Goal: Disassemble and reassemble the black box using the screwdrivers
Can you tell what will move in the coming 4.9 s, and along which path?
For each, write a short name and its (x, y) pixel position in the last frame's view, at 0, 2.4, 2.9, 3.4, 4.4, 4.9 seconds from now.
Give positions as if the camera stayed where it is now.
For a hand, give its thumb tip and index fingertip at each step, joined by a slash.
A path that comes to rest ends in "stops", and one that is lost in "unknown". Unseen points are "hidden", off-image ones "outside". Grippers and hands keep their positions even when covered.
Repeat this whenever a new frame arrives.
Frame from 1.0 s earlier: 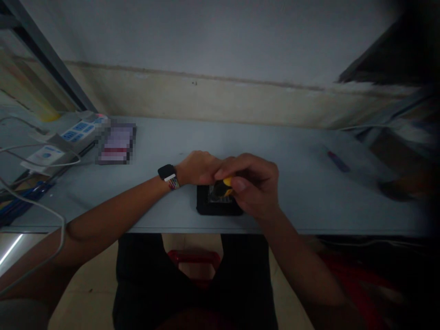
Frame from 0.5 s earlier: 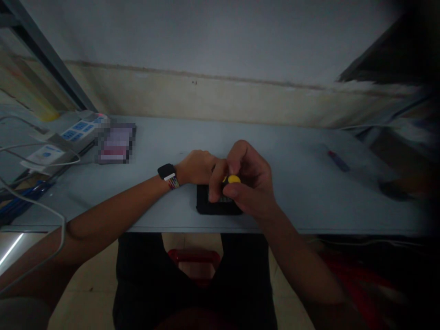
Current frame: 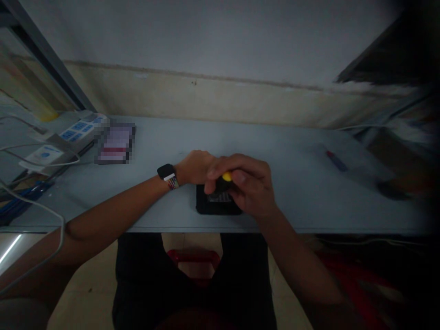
yellow and black screwdriver: (225, 182) (226, 180) (232, 175) (245, 162) (249, 119) (247, 121)
right hand: (232, 173)/(211, 181) (235, 177)/(211, 169) (243, 169)/(219, 166) (263, 144)/(244, 144) (258, 104)/(258, 103) (255, 108)/(256, 105)

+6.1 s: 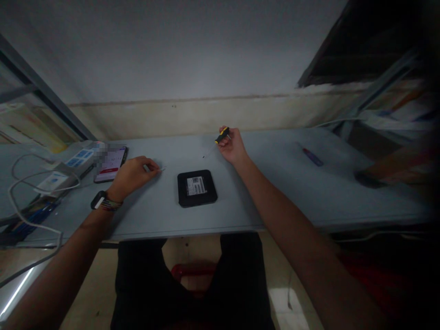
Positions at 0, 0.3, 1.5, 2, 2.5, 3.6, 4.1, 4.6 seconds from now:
yellow and black screwdriver: (221, 137) (221, 136) (221, 136) (220, 136) (221, 137) (222, 132) (210, 137) (210, 136)
black box with white label: (197, 188) (197, 188) (197, 188) (197, 188) (197, 187) (197, 167) stops
tiny dark screw: (161, 170) hidden hidden hidden (153, 164) stops
left hand: (159, 170)/(157, 170) (164, 169)/(163, 170) (165, 165)/(164, 167) (156, 164)/(154, 164) (192, 196)/(194, 172) (202, 179)/(210, 159) stops
right hand: (225, 127)/(226, 127) (225, 127)/(225, 127) (225, 127)/(225, 127) (224, 127)/(225, 127) (224, 127)/(225, 127) (226, 119)/(222, 119) (211, 123)/(208, 124) (210, 124)/(206, 125)

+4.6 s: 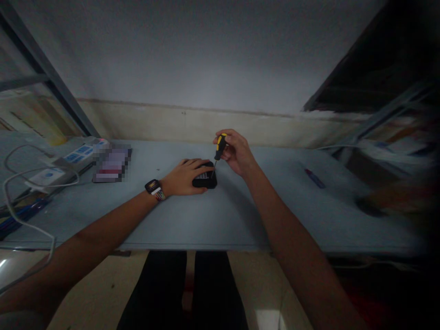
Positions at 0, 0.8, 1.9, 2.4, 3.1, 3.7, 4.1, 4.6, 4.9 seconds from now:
yellow and black screwdriver: (220, 148) (217, 157) (218, 155) (218, 156) (220, 155) (218, 156) (221, 156) (216, 157) (216, 154)
right hand: (222, 135)/(218, 135) (217, 141)/(222, 146) (220, 140)/(214, 148) (217, 141)/(225, 145) (221, 136)/(213, 150) (218, 138)/(222, 148) (221, 137)/(214, 148) (215, 140)/(221, 147) (218, 137)/(209, 147)

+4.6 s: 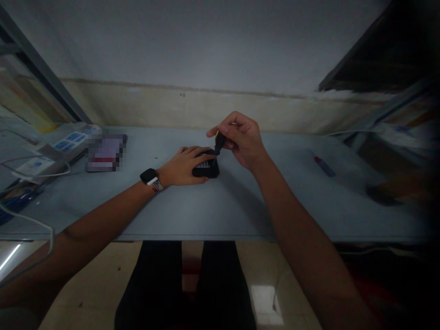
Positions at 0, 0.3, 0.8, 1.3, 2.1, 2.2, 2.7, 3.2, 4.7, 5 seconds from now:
right hand: (219, 121)/(225, 130) (222, 117)/(211, 131) (220, 119)/(225, 128) (221, 117)/(212, 124) (229, 111)/(214, 127) (222, 116)/(214, 126) (218, 119)/(219, 127) (211, 126)/(223, 126) (224, 116)/(216, 120) (221, 120)/(217, 131)

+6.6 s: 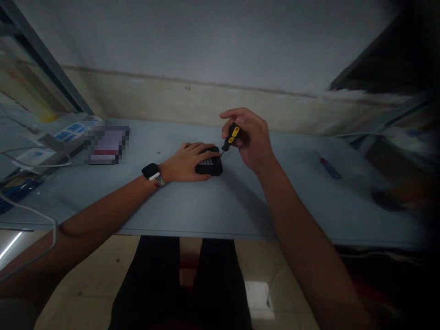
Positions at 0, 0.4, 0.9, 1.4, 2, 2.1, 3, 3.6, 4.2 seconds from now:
yellow and black screwdriver: (231, 137) (226, 134) (228, 136) (228, 135) (228, 134) (229, 134) (236, 128) (242, 122) (234, 132)
left hand: (209, 177)/(220, 154) (208, 176)/(220, 155) (208, 177)/(220, 155) (208, 176)/(220, 155) (209, 177)/(220, 155) (208, 177)/(220, 155) (211, 178)/(220, 156) (211, 162)/(210, 162) (160, 157)/(154, 162)
right hand: (234, 112)/(224, 120) (227, 118)/(226, 122) (220, 123)/(233, 123) (230, 116)/(225, 122) (232, 114)/(222, 122) (234, 113)/(223, 122) (245, 106)/(234, 114) (254, 100)/(245, 101) (237, 118)/(236, 118)

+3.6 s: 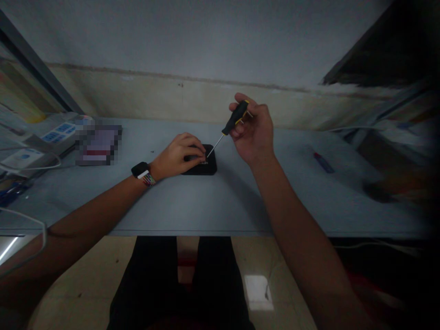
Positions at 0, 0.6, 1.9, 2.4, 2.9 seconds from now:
yellow and black screwdriver: (234, 118) (228, 128) stops
tiny dark screw: (206, 159) hidden (146, 155) (147, 153) (148, 151)
left hand: (205, 159)/(204, 160) (154, 157)/(148, 162) (145, 156)/(143, 155) (145, 155)/(146, 153) (147, 150)/(147, 150)
right hand: (246, 95)/(237, 97) (231, 115)/(230, 114) (234, 117)/(236, 118) stops

